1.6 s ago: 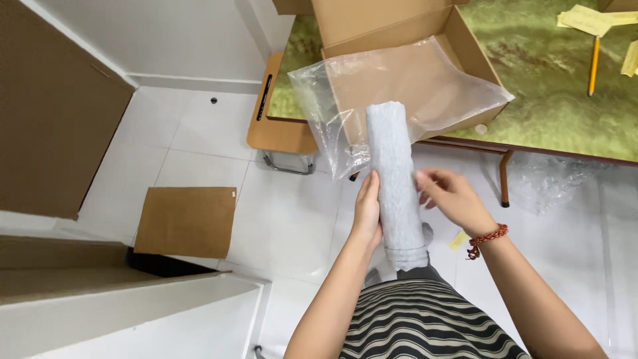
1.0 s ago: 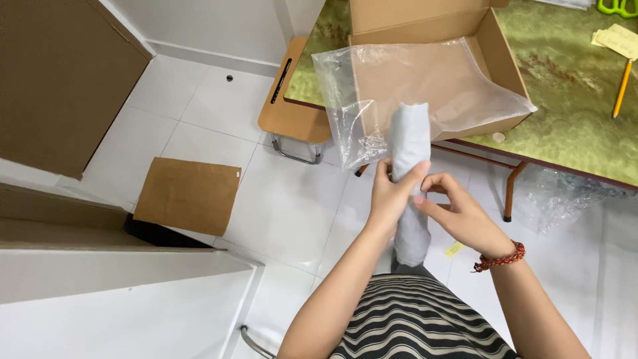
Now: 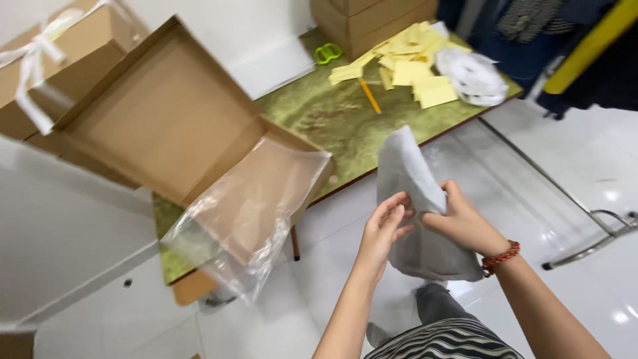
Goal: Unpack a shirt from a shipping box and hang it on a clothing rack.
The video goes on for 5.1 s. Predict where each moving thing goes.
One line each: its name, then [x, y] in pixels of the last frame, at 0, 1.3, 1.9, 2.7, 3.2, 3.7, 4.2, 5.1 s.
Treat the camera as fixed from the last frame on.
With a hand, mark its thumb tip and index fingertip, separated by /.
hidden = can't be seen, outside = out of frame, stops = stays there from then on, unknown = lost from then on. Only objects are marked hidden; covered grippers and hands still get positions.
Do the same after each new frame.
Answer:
light gray T-shirt: [419, 204] outside outside outside outside outside outside outside
left hand: [403, 207]/[402, 194] outside outside outside outside outside outside outside
right hand: [421, 218]/[431, 196] outside outside outside outside outside outside outside

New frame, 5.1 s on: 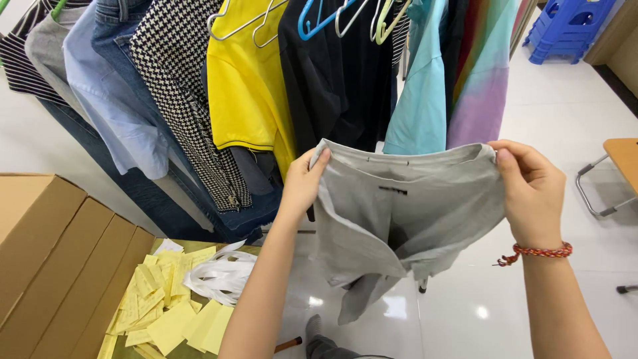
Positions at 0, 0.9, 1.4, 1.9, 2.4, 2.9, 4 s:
light gray T-shirt: [399, 219] [327, 190] [339, 208] [363, 210] [379, 231] [375, 243] [333, 237]
pale green hanger: [391, 18] [391, 18] outside [442, 60] [444, 153] [440, 151] [383, 203]
left hand: [329, 153]/[331, 160] [343, 110]/[345, 110] [349, 125]/[349, 128] [395, 131]/[394, 132] [418, 167]/[412, 171] [401, 174]/[400, 172] [362, 167]/[360, 176]
right hand: [498, 156]/[488, 148] [387, 25]/[417, 22] [411, 66]/[422, 22] [449, 185]/[447, 163] [481, 191]/[488, 167] [536, 153]/[512, 145] [427, 176]/[429, 198]

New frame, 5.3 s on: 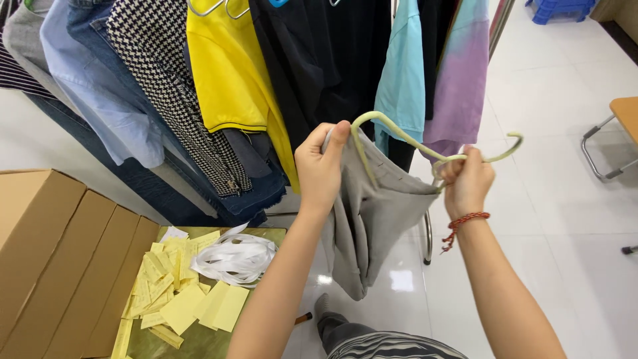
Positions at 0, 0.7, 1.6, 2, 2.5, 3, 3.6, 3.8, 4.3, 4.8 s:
light gray T-shirt: [374, 209] [422, 200] [441, 217] [447, 220] [432, 203] [439, 199] [428, 199] [426, 201] [427, 211] [416, 213]
pale green hanger: [419, 152] [495, 148] [481, 137] [459, 146] [477, 122] [484, 124] [486, 130] [466, 136] [453, 140] [430, 146]
left hand: [346, 122]/[351, 148] [346, 137]/[347, 148] [375, 159]/[355, 155] [389, 156]/[358, 157] [356, 149]/[348, 134] [320, 140]/[325, 134] [333, 141]/[334, 135] [340, 142]/[341, 135] [370, 153]/[358, 145] [385, 147]/[381, 145]
right hand: [468, 144]/[467, 165] [565, 112]/[555, 136] [505, 109]/[502, 117] [474, 121]/[471, 127] [509, 87]/[502, 99] [514, 89]/[508, 102] [515, 96]/[509, 107] [493, 108]/[488, 116] [474, 111]/[469, 120] [451, 129]/[444, 121]

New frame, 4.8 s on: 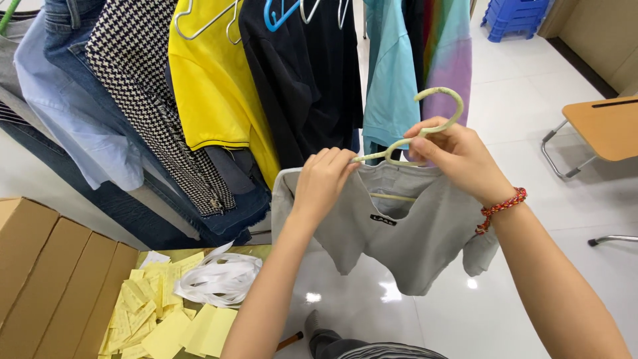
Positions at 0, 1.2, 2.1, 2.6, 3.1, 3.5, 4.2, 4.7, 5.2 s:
light gray T-shirt: [389, 224] [375, 224] [392, 199] [369, 160] [380, 99] [378, 71] [377, 92] hidden hidden
pale green hanger: [397, 160] [355, 145] [370, 81] [377, 28] outside outside hidden hidden hidden
left hand: [356, 163]/[352, 161] [324, 140]/[323, 139] [353, 115]/[350, 96] [337, 102]/[342, 82] [362, 118]/[371, 93] [371, 122]/[372, 93] [322, 268]/[316, 259] outside outside
right hand: [413, 143]/[407, 136] [450, 218]/[421, 206] [411, 173]/[399, 150] [391, 115]/[392, 97] [391, 23]/[394, 4] [386, 47]/[399, 17] [347, 217]/[337, 207] outside outside

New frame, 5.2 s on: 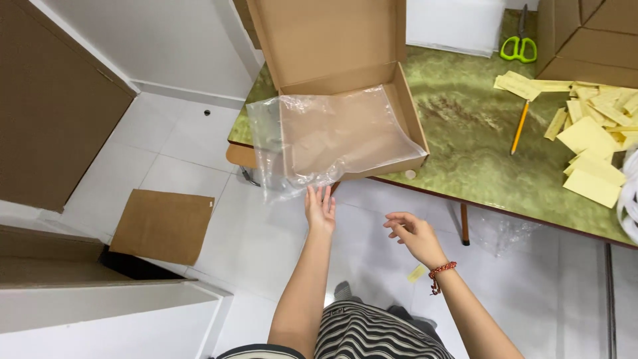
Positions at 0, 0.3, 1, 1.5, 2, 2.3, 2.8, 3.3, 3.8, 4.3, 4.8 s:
clear plastic bag: [329, 140] [317, 141] [323, 156] [327, 168] [337, 164] [346, 159] [350, 179] [390, 183] [371, 128] [361, 150] [359, 155]
left hand: [306, 182]/[309, 185] [284, 185]/[288, 185] [240, 191]/[248, 186] [257, 161]/[255, 160] [250, 181]/[252, 182] [251, 166]/[236, 161] [394, 109]/[383, 117] [344, 144]/[334, 145] [302, 143]/[312, 139] [303, 137]/[305, 137] [298, 139]/[303, 131]
right hand: [395, 226]/[389, 218] [379, 185]/[377, 188] [411, 172]/[415, 163] [433, 174]/[428, 171] [442, 180]/[440, 177] [446, 150]/[449, 142] [424, 124]/[417, 125] [491, 107]/[485, 106] [490, 74]/[479, 79] [415, 169]/[425, 178] [436, 154]/[435, 153]

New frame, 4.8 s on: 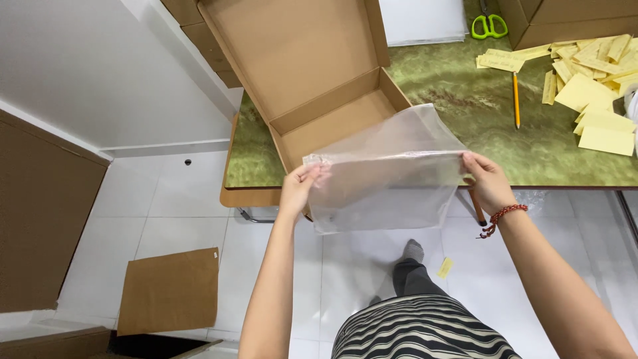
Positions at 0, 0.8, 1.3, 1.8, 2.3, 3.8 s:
clear plastic bag: [387, 172] [405, 154] [381, 173] [381, 180] [400, 179] [402, 202]
left hand: [317, 170]/[319, 161] [322, 148]/[302, 108] [321, 174]/[320, 174] [324, 198]/[319, 196] [344, 213]/[332, 202] [351, 163]/[355, 163]
right hand: [461, 153]/[458, 152] [497, 104]/[503, 73] [447, 168]/[439, 175] [439, 169]/[447, 162] [441, 191]/[418, 190] [453, 176]/[440, 176]

